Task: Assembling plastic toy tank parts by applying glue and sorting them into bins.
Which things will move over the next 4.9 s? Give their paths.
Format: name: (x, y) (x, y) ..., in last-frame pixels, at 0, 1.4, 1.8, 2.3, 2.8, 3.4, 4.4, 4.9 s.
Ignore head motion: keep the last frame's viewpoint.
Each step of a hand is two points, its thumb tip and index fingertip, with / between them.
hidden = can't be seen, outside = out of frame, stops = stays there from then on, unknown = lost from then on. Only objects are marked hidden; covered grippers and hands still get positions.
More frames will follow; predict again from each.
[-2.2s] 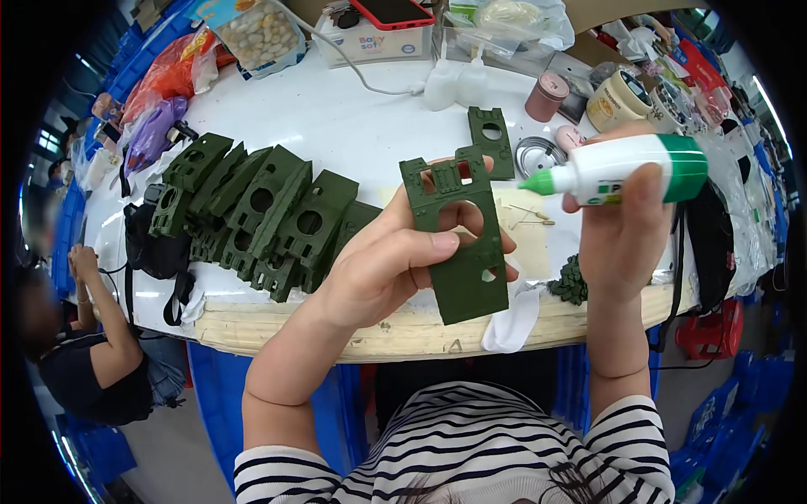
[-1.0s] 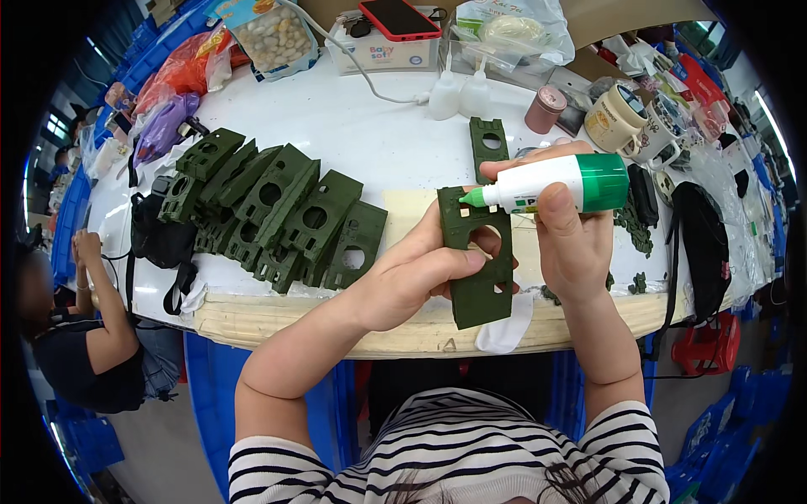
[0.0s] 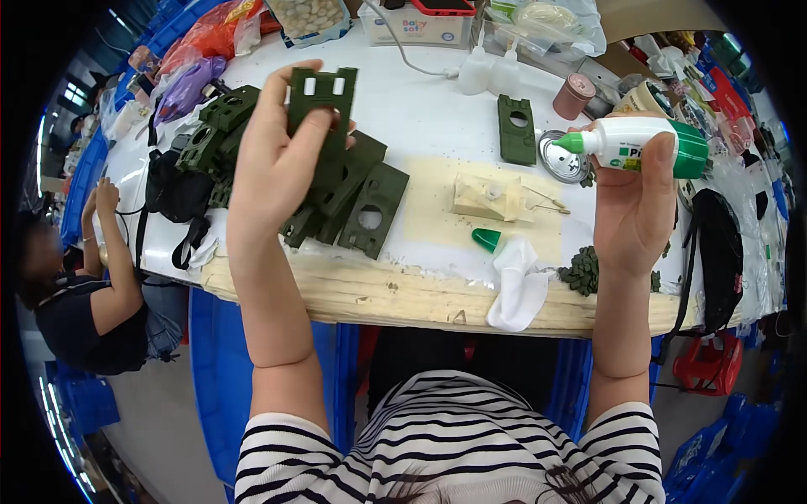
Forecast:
white and green glue bottle: (637, 145) (586, 293) (590, 294) (598, 289) (593, 281) (607, 292) hidden hidden
green toy tank hull: (319, 130) (354, 86) stops
white tissue: (518, 285) (541, 302) (539, 306) (549, 300) (546, 293) (554, 298) (533, 280) (533, 280)
left hand: (319, 107)/(323, 64) (516, 304)/(518, 289) (517, 307)/(522, 286) (533, 293)/(536, 278) (533, 286)/(536, 273) (547, 286)/(550, 276) (502, 275)/(501, 260) (402, 215)/(381, 159)
right hand: (675, 144)/(637, 108) (594, 287)/(569, 265) (599, 292)/(573, 267) (620, 284)/(579, 260) (617, 276)/(574, 255) (627, 292)/(599, 268) unknown

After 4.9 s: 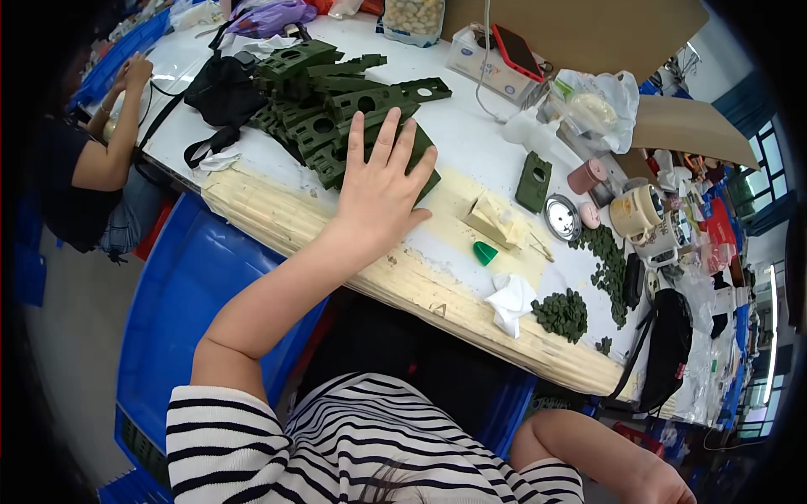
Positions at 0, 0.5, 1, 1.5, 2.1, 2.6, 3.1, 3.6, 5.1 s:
white and green glue bottle: hidden (684, 451) (630, 316) (635, 294) (639, 269) (635, 160) (738, 445) (623, 204) (593, 186)
green toy tank hull: (420, 91) (420, 91) (420, 91) (421, 90) (466, 60) (547, 111) (513, 157) (508, 194) hidden
left hand: (423, 208)/(433, 153) (423, 196)/(438, 149) (414, 190)/(424, 138) (436, 109)/(424, 75) (470, 90)/(459, 27) (536, 176)/(522, 90) (494, 151)/(497, 111) (505, 184)/(519, 156) unknown
right hand: outside (663, 499)/(687, 446) (606, 308)/(631, 272) (602, 287)/(627, 268) (640, 264)/(639, 251) (667, 155)/(622, 125) (712, 489)/(758, 414) (656, 226)/(635, 187) (590, 189)/(583, 170)

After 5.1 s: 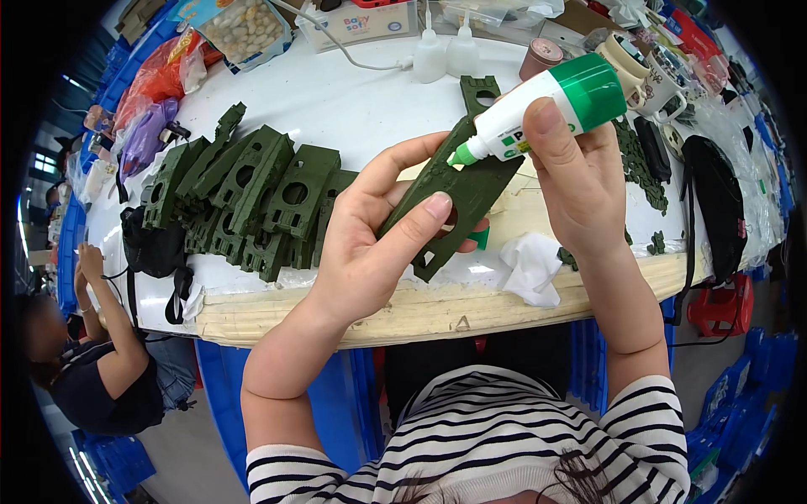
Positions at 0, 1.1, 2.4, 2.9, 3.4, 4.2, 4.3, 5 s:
white and green glue bottle: (542, 111) (541, 104) (539, 110) (539, 111) (553, 147) (537, 138) (526, 145) (520, 148)
green toy tank hull: hidden (451, 192) (446, 192) (446, 192) (405, 144) (391, 130) (387, 134) (385, 133)
right hand: (540, 122)/(514, 92) (599, 99)/(524, 56) (548, 112)/(524, 106) (550, 111)/(523, 104) (599, 145)/(510, 121) (552, 145)/(497, 126) (542, 155)/(487, 132) (522, 153)/(485, 134)

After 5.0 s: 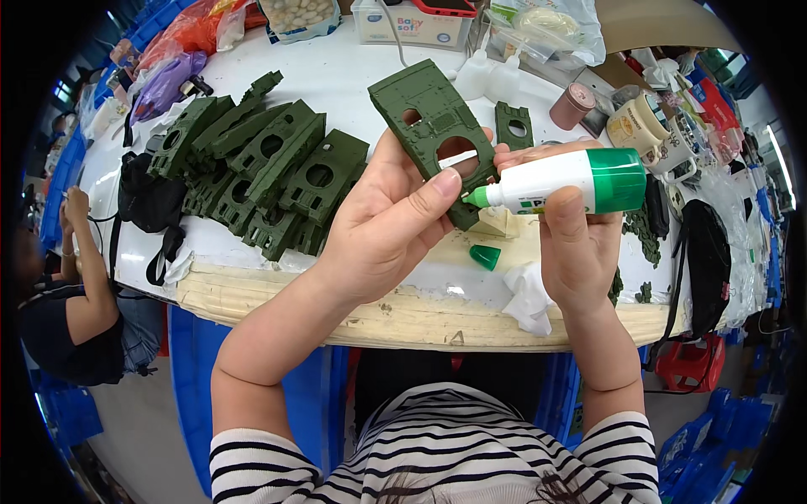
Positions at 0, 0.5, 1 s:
right hand: (566, 190)/(529, 163) (590, 194)/(538, 159) (569, 185)/(526, 154)

